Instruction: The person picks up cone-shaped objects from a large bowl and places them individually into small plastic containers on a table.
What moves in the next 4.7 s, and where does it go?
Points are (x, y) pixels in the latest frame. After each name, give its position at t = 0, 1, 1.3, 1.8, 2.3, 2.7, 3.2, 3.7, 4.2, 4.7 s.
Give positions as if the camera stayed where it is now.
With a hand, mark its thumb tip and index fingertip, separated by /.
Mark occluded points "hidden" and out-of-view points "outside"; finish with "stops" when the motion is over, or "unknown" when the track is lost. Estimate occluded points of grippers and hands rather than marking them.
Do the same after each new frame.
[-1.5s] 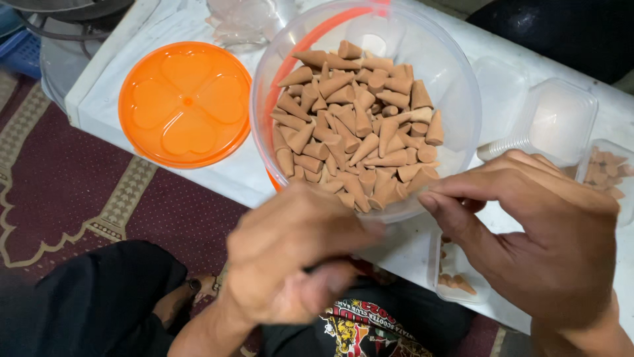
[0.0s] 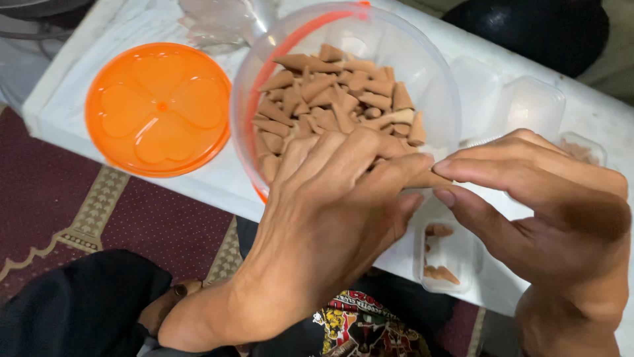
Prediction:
small clear plastic container: (448, 254) (445, 259) (437, 253) (437, 253) (437, 253) (438, 256) (434, 259) (435, 259) (434, 257) (440, 265)
brown incense cone: (428, 179) (440, 242) (469, 253) (457, 250) (451, 250) (456, 250) (438, 246) stops
left hand: (409, 198)/(432, 157) (445, 243)/(470, 220) (432, 216)/(437, 204) (427, 219)/(437, 210) (439, 228)/(446, 217) (441, 229)/(443, 201) (434, 230)/(446, 212) (437, 230)/(448, 213) (439, 229)/(449, 213) (456, 252)/(458, 226)
right hand: (437, 186)/(445, 171) (458, 249)/(456, 241) (492, 256)/(494, 251) (481, 256)/(481, 250) (476, 256)/(475, 253) (476, 252)/(479, 251) (451, 253)/(453, 251) (449, 261)/(468, 237) (445, 252)/(466, 215) (481, 251)/(499, 223)

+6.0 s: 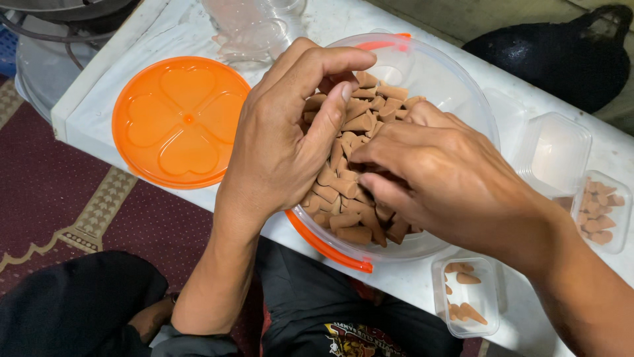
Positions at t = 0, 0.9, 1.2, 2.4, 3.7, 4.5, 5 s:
small clear plastic container: (467, 296) (467, 296) (467, 296) (466, 297) (459, 294) (450, 298) (452, 296)
brown incense cone: hidden (466, 205) (522, 251) (533, 318) (488, 286) (489, 295) (491, 295)
left hand: (342, 84)/(368, 61) (434, 186)/(450, 152) (488, 243)/(502, 227) (486, 265)/(507, 256) (470, 276)/(478, 257) (457, 280)/(492, 252) (456, 281)/(491, 258)
right hand: (366, 175)/(359, 163) (470, 222)/(468, 185) (512, 246)/(497, 215) (530, 321)/(533, 314) (486, 290)/(480, 289) (472, 298)/(484, 274) (475, 300)/(483, 272)

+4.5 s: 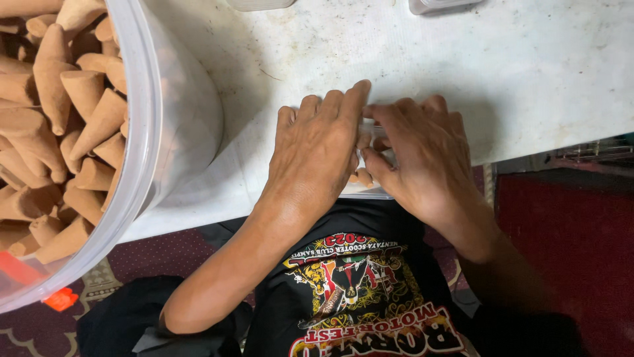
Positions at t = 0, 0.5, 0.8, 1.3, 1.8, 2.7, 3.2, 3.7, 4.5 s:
small clear plastic container: (369, 162) (368, 160) (361, 161) (359, 155) stops
left hand: (345, 149)/(362, 88) (342, 151)/(362, 97) (327, 145)/(325, 92) (321, 156)/(317, 112) (317, 153)/(315, 106) (316, 154)/(313, 107) stops
right hand: (373, 156)/(372, 120) (373, 158)/(368, 119) (407, 148)/(413, 118) (411, 126)/(418, 104) (337, 200)/(340, 165) (342, 179)/(345, 173) (348, 182)/(353, 173) (335, 173)/(348, 172) (347, 171)/(356, 172)

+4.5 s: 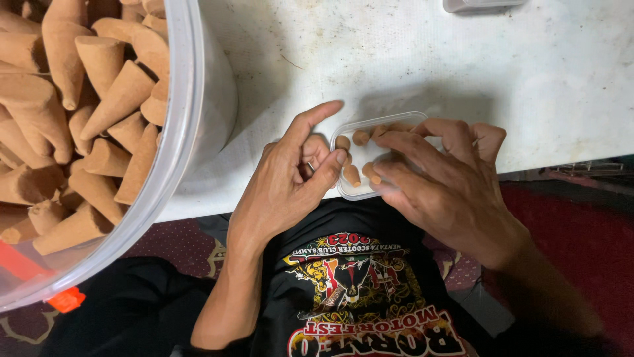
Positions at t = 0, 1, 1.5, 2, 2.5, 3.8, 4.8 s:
small clear plastic container: (379, 155) (382, 153) (379, 153) (378, 152) (379, 152) (379, 154) (396, 157)
left hand: (341, 154)/(343, 107) (342, 155)/(344, 107) (341, 155)/(343, 107) (341, 156)/(343, 107) (341, 154)/(344, 106) (341, 156)/(343, 107) (373, 167)/(353, 126)
right hand: (368, 172)/(380, 174) (390, 165)/(387, 165) (375, 181)/(366, 173) (374, 183)/(365, 173) (376, 181)/(366, 172) (385, 159)/(361, 159) (405, 151)/(396, 128)

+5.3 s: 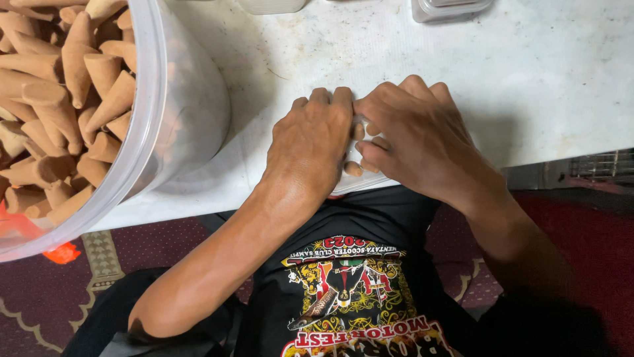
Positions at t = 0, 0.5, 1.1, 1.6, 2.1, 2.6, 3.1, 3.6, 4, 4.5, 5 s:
small clear plastic container: (369, 155) (357, 156) (355, 156) (361, 154) (386, 148) (384, 154) (367, 152) (369, 142) (367, 138) (356, 147) (356, 147)
left hand: (342, 144)/(339, 121) (317, 144)/(321, 118) (320, 139)/(318, 120) (323, 140)/(318, 113) (356, 144)/(367, 111) (378, 139)/(376, 106) (323, 150)/(316, 120) (328, 124)/(331, 115) (322, 123)/(324, 110) (244, 249)/(262, 163) outside
right hand: (371, 145)/(373, 128) (345, 145)/(331, 113) (342, 151)/(324, 111) (353, 151)/(335, 111) (388, 144)/(383, 110) (410, 129)/(399, 107) (417, 141)/(410, 114) (417, 140)/(424, 109) (423, 138)/(428, 105) (328, 124)/(315, 89) outside

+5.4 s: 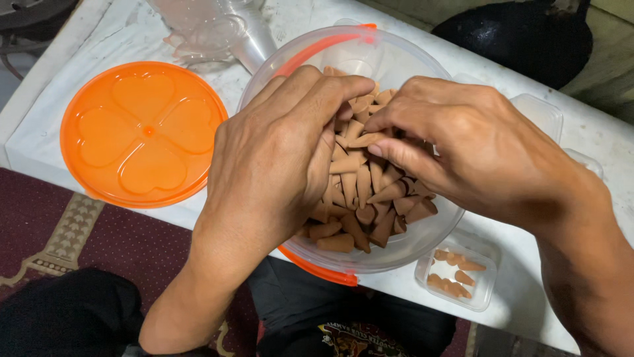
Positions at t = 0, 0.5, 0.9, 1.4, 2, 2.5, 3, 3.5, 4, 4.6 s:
small clear plastic container: (457, 274) (457, 274) (457, 274) (457, 274) (466, 268) (462, 266) (466, 266) (476, 267) (461, 268) (461, 268)
brown incense cone: hidden hidden (388, 146) (548, 245) (493, 256) (470, 261) (466, 260) (476, 262) hidden hidden
left hand: (323, 128)/(364, 85) (323, 132)/(369, 87) (362, 132)/(370, 102) (499, 237)/(512, 215) (472, 257)/(478, 248) (459, 255)/(469, 251) (461, 255)/(469, 249) (469, 257)/(479, 249) (475, 313)/(437, 316) (311, 113)/(348, 72)
right hand: (372, 147)/(366, 136) (389, 132)/(410, 154) (414, 151)/(404, 147) (538, 238)/(528, 223) (459, 272)/(458, 266) (455, 266)/(457, 270) (453, 267)/(455, 267) (472, 270)/(464, 256) (503, 236)/(496, 226) (365, 170)/(372, 173)

